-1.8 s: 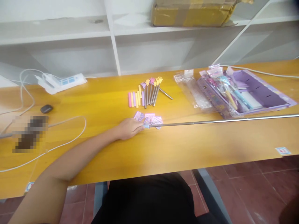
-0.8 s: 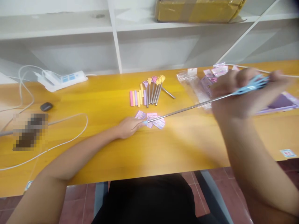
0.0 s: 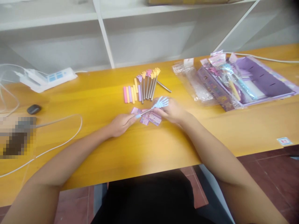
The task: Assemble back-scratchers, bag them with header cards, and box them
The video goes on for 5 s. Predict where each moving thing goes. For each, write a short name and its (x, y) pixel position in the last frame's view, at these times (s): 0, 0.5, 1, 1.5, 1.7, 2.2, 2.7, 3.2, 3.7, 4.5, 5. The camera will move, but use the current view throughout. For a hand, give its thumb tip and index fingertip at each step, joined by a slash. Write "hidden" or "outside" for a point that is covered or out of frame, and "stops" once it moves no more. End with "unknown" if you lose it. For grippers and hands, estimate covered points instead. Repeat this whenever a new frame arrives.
blue telescopic back-scratcher: (147, 111) (140, 104) (140, 105) (140, 105) (138, 102) (144, 109) (143, 107) (157, 99) (146, 111) (145, 111) (140, 113)
clear plastic bag: (194, 82) (194, 82) (200, 83) (210, 77) (248, 20) (135, 84) (135, 85) (112, 88) (104, 86) (107, 86) (113, 88)
left hand: (137, 118)/(132, 125) (133, 112)/(128, 121) (133, 112)/(127, 121) (133, 112)/(129, 121) (131, 110)/(134, 108) (143, 127)/(144, 125) (142, 124)/(138, 127) (127, 107)/(127, 110) (119, 99)/(119, 105) (126, 104)/(124, 106) (129, 107)/(127, 107)
right hand: (150, 110)/(155, 114) (187, 88)/(194, 83) (202, 87)/(208, 79) (230, 76)/(225, 73) (238, 64)/(232, 63) (148, 110)/(149, 112) (143, 106)/(142, 111) (160, 102)/(157, 108) (149, 114)/(148, 115) (147, 114)/(145, 112) (142, 118)/(143, 117)

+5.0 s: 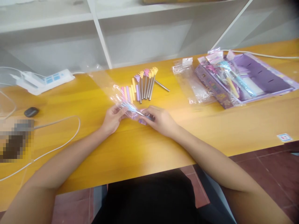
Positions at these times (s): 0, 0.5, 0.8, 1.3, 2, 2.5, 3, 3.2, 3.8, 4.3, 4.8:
blue telescopic back-scratcher: (138, 113) (133, 110) (130, 110) (123, 108) (122, 107) (120, 104) (120, 101) (120, 101) (122, 101) stops
clear plastic bag: (108, 88) (102, 91) (99, 92) (105, 94) (112, 98) (113, 98) (117, 98) (119, 100) (118, 96) (114, 92) (115, 94)
left hand: (126, 107)/(125, 107) (127, 107)/(126, 109) (122, 103)/(122, 105) (121, 103)/(122, 106) (129, 110)/(129, 113) (132, 114)/(133, 118) (137, 121)/(138, 120) (136, 119)/(137, 118) (137, 120)/(137, 120) (137, 123)/(136, 127) (139, 128)/(138, 124)
right hand: (140, 118)/(142, 117) (140, 118)/(142, 121) (140, 120)/(141, 120) (138, 127)/(139, 121) (141, 124)/(139, 122) (139, 123)/(141, 119) (138, 124)/(142, 122) (141, 122)/(139, 117) (140, 128)/(137, 127) (139, 124)/(139, 123) (139, 123)/(140, 122)

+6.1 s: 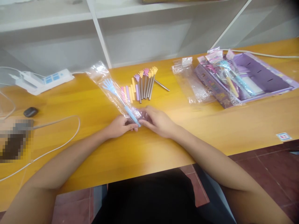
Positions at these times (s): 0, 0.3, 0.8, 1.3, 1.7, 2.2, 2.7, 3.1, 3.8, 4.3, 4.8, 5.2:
blue telescopic back-scratcher: (123, 103) (126, 107) (127, 107) (137, 116) (141, 131) (132, 142) (131, 148) (134, 154) (136, 157) (137, 158) (139, 161) (140, 163)
clear plastic bag: (115, 94) (120, 97) (121, 96) (134, 108) (140, 126) (130, 141) (130, 148) (133, 153) (134, 155) (135, 157) (137, 160) (138, 161)
pink and purple header card: hidden hidden hidden hidden hidden hidden hidden (146, 117) (147, 115) (146, 111) (140, 117) (141, 118)
left hand: (139, 126)/(137, 127) (140, 129)/(137, 133) (139, 127)/(136, 134) (138, 137)/(137, 141) (137, 124)/(138, 122) (126, 110)/(124, 112) (122, 102)/(121, 117) (127, 106)/(128, 114) (129, 110)/(135, 115) (129, 111)/(136, 115) (135, 116)/(140, 117) (138, 121)/(141, 126)
right hand: (140, 121)/(139, 114) (138, 125)/(143, 126) (138, 125)/(142, 127) (142, 116)/(143, 117) (137, 128)/(138, 126) (147, 117)/(140, 115) (141, 120)/(139, 110) (141, 121)/(143, 113) (144, 119)/(148, 112) (147, 106)/(150, 106) (141, 120)/(140, 117) (143, 118)/(140, 116)

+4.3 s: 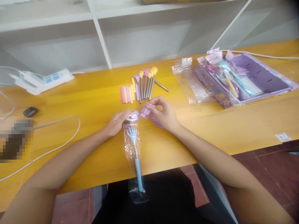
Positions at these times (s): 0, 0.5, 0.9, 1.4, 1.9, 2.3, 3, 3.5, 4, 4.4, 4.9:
blue telescopic back-scratcher: (137, 158) (139, 161) (140, 163) stops
clear plastic bag: (135, 157) (137, 160) (138, 161) (138, 162) stops
pink and purple header card: (146, 111) (139, 117) (141, 118) (140, 118) (138, 119) (139, 120) (138, 116) (139, 116) (139, 115) (137, 118) (137, 117)
left hand: (129, 111)/(136, 115) (134, 116)/(140, 118) (138, 121)/(141, 126) (136, 118)/(142, 125) (134, 117)/(140, 126) (135, 118)/(138, 127) (135, 116)/(136, 117) stops
right hand: (147, 106)/(150, 106) (141, 120)/(140, 117) (143, 118)/(140, 116) (145, 117)/(136, 115) (142, 121)/(140, 117) (142, 122)/(136, 117) (142, 118)/(138, 113) (144, 116)/(141, 113) (143, 115)/(142, 115) (141, 118)/(142, 118) (141, 118)/(143, 118)

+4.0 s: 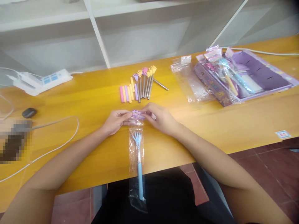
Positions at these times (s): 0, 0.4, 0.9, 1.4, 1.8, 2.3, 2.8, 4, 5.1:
pink and purple header card: (137, 115) (136, 117) (136, 117) (135, 118) (135, 118) (134, 118) (137, 113) (136, 117) (134, 120)
right hand: (142, 115)/(140, 114) (140, 118)/(141, 117) (140, 117)/(142, 118) (140, 120)/(141, 120) (141, 119)/(141, 119) (140, 120)/(141, 119) (140, 115)/(141, 110) (142, 115)/(141, 116) (140, 121)/(135, 119)

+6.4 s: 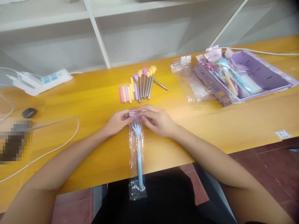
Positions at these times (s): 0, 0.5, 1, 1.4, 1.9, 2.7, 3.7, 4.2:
blue telescopic back-scratcher: (139, 152) (138, 154) (138, 155) (138, 154) (140, 153) (141, 118) (213, 79) (219, 72)
clear plastic bag: (137, 154) (136, 155) (136, 156) (136, 156) (138, 153) (145, 110) (212, 74) (217, 68)
pink and purple header card: (135, 115) (135, 116) (135, 117) (135, 116) (137, 114) (159, 84) (210, 52) (203, 53)
left hand: (137, 118)/(138, 116) (137, 119)/(139, 113) (136, 118)/(139, 115) (136, 118)/(138, 114) (136, 117)/(138, 115) (139, 133)/(139, 131) (135, 124)/(140, 129) (135, 124)/(140, 130)
right hand: (143, 118)/(134, 116) (142, 120)/(134, 119) (144, 119)/(135, 118) (145, 116)/(140, 115) (148, 116)/(140, 108) (148, 102)/(150, 100) (212, 70)/(210, 61) (212, 74)/(214, 63)

